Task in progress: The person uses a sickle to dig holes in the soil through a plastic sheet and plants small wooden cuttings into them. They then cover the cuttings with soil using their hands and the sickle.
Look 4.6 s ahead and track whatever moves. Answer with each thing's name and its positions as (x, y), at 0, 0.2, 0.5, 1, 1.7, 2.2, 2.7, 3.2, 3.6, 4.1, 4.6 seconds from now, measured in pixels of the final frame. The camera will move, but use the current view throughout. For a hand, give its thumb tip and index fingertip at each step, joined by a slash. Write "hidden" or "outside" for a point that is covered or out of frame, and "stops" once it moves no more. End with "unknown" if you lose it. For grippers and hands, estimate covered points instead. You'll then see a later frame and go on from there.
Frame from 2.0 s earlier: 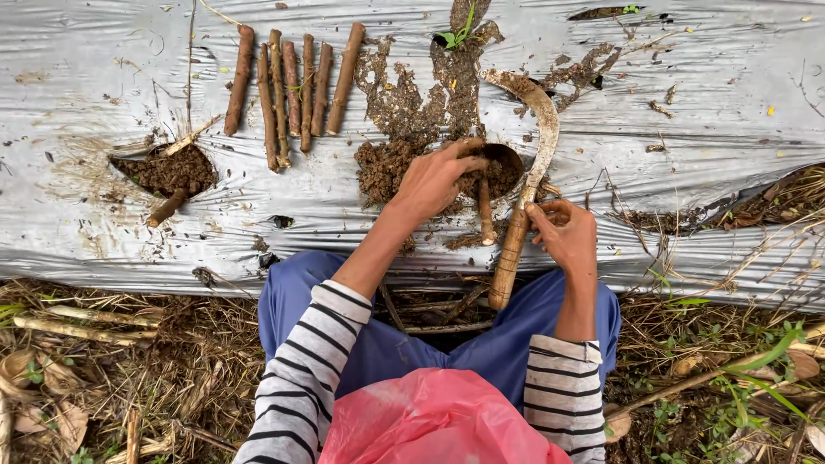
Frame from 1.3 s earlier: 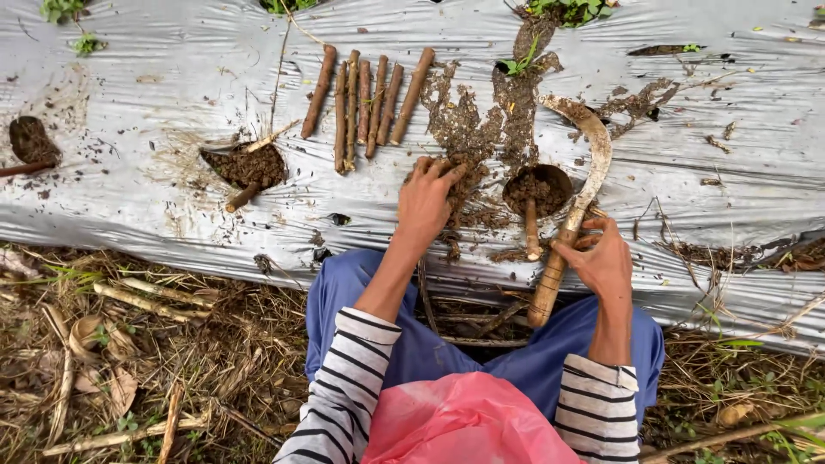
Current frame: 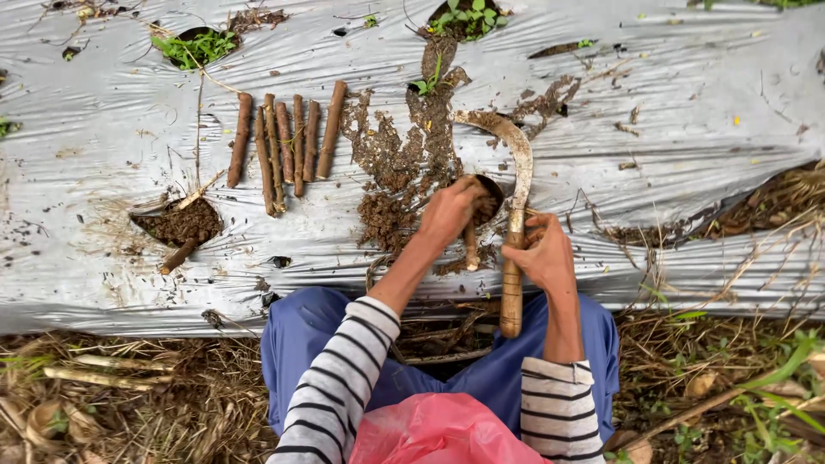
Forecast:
left hand: (477, 199)/(483, 193) (482, 193)/(485, 194) (464, 193)/(472, 194) (441, 273)/(435, 253) (387, 227)/(389, 190) (453, 212)/(470, 188) (468, 223)/(478, 201) (454, 195)/(462, 194) (486, 197)/(492, 202) (451, 220)/(471, 221) (447, 223)/(462, 211)
right hand: (501, 249)/(527, 226) (509, 244)/(535, 223) (509, 237)/(536, 219) (507, 235)/(532, 219) (501, 224)/(528, 209) (508, 230)/(536, 212) (505, 232)/(533, 216) stops

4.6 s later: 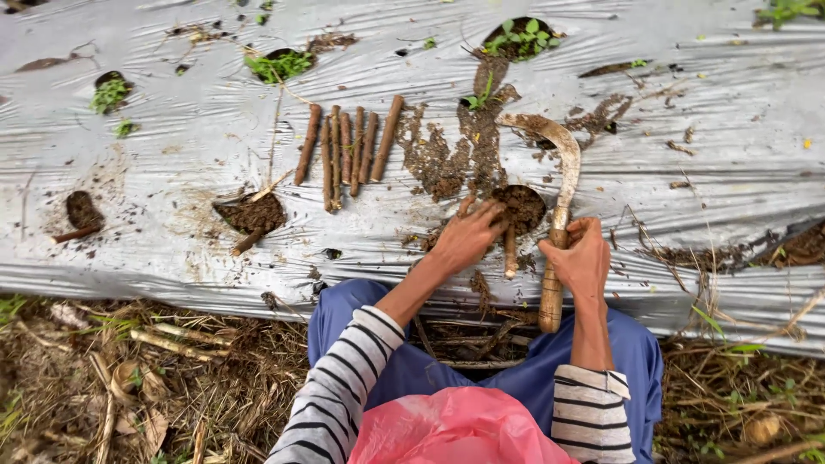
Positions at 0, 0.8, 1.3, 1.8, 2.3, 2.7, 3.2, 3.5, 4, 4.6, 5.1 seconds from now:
left hand: (490, 231)/(506, 221) (491, 205)/(496, 180) (419, 240)/(425, 218) (461, 233)/(478, 213) (479, 237)/(480, 211) (472, 224)/(478, 206) (495, 220)/(509, 205) (502, 215)/(517, 200) (502, 228)/(517, 223) (489, 225)/(521, 216) (516, 221)/(555, 214)

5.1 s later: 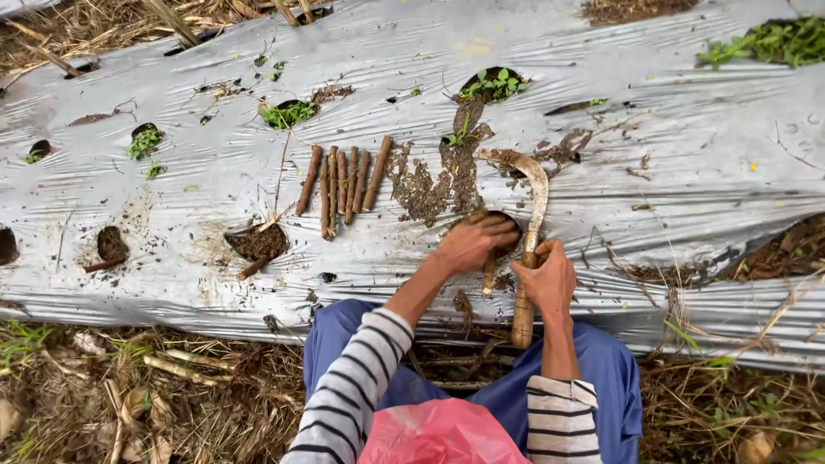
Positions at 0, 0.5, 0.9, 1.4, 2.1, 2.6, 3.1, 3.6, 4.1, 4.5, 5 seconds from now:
sickle with wooden handle: (532, 237) (537, 231) (537, 233) (533, 236) (540, 239) (470, 240) (389, 206) (369, 176) (355, 174) (337, 198) (357, 216)
bunch of wooden cuttings: (343, 183) (343, 183) (343, 183) (343, 183) (343, 183) (343, 183) (343, 183) (343, 183) (333, 176) (344, 186) (342, 210)
left hand: (484, 242)/(519, 234) (478, 252)/(499, 236) (472, 251)/(484, 246) (478, 231)/(482, 235) (425, 271)/(432, 260) (346, 234)/(338, 217) (320, 244)/(322, 234) (316, 247)/(317, 231) (324, 192)/(304, 181) (352, 206)/(340, 191) (346, 225)/(344, 212)
right hand: (515, 265)/(539, 255) (521, 258)/(546, 248) (522, 259)/(546, 249) (517, 264)/(538, 254) (527, 263)/(543, 262) (445, 254)/(461, 252) (372, 224)/(389, 213) (359, 186)/(365, 185) (339, 197)/(349, 186) (315, 215)/(325, 202) (340, 235)/(353, 219)

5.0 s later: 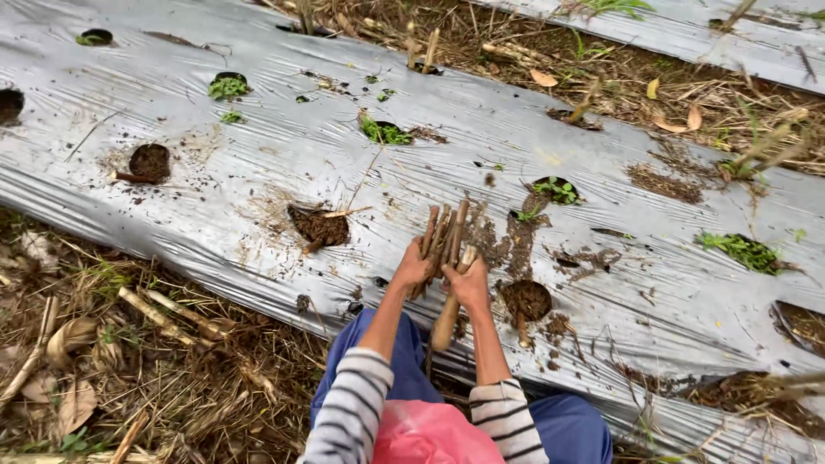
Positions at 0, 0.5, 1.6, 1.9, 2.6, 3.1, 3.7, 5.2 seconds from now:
sickle with wooden handle: (467, 258) (518, 325) outside outside outside outside outside outside
bunch of wooden cuttings: (442, 241) (490, 288) outside outside outside outside outside outside
left hand: (437, 255)/(433, 241) (486, 313)/(479, 285) outside outside outside outside outside outside
right hand: (445, 267)/(458, 257) (492, 327)/(514, 314) outside outside outside outside outside outside

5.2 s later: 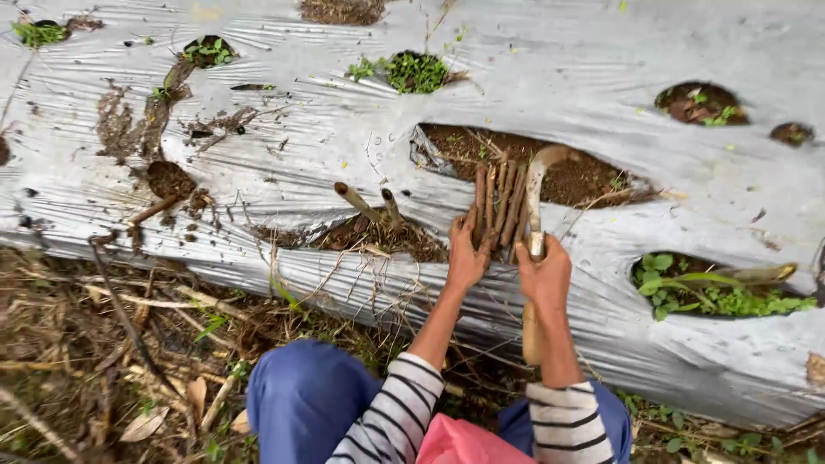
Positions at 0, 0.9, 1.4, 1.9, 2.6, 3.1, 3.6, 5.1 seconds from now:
sickle with wooden handle: (536, 242) (545, 232) (523, 247) (463, 292) (456, 290) (453, 286) (438, 290) (422, 293)
old cut stalk with roots: (391, 208) (391, 208) (391, 208) (391, 208) (391, 208) (377, 181) (356, 216) (406, 235)
left hand: (490, 239)/(476, 208) (491, 265)/(490, 227) (388, 280)/(375, 246) (396, 317)/(396, 323) (354, 245)/(365, 233) (366, 204)/(377, 199) (368, 226)/(362, 224) (396, 250)/(395, 257)
right hand: (517, 249)/(530, 246) (532, 236)/(550, 234) (515, 260)/(532, 253) (445, 302)/(471, 289) (436, 289)/(455, 298) (432, 293)/(447, 290) (425, 292)/(426, 289) (415, 287)/(405, 304)

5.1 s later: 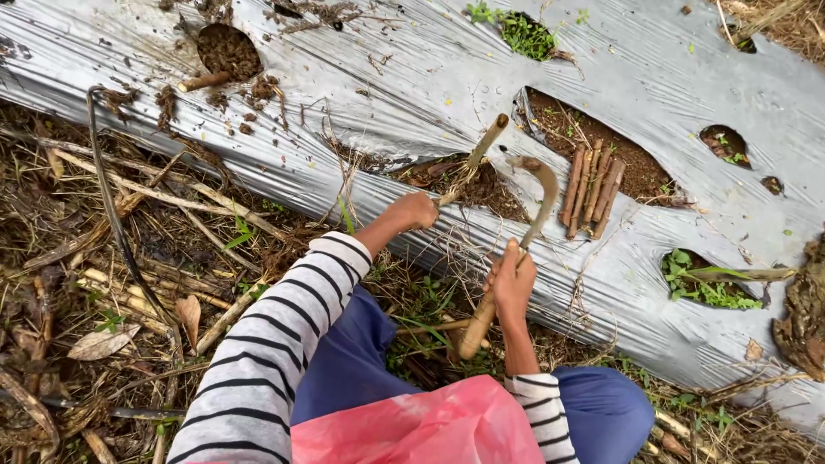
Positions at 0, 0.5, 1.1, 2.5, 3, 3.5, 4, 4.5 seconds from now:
sickle with wooden handle: (521, 250) (506, 263) (493, 264) (559, 249) (526, 262) (524, 256) (539, 259) (534, 249)
old cut stalk with roots: (442, 201) (441, 200) (430, 200) (398, 273) stops
old cut stalk with roots: (486, 142) (486, 142) (486, 142) (486, 142) (495, 117) (486, 127) (457, 132) (447, 144)
left hand: (432, 213)/(425, 220) (428, 217)/(418, 215) (409, 214)/(405, 220) (439, 199)/(442, 191) (472, 141)/(485, 111) (469, 158)/(472, 143) (446, 159)/(450, 148) (447, 166)/(452, 154)
right hand: (514, 243)/(497, 258) (501, 257)/(489, 272) (485, 259)/(473, 274) (538, 251)/(548, 265) (503, 265)/(516, 280) (509, 259)/(511, 271) (523, 263)/(522, 268) (519, 251)/(515, 258)

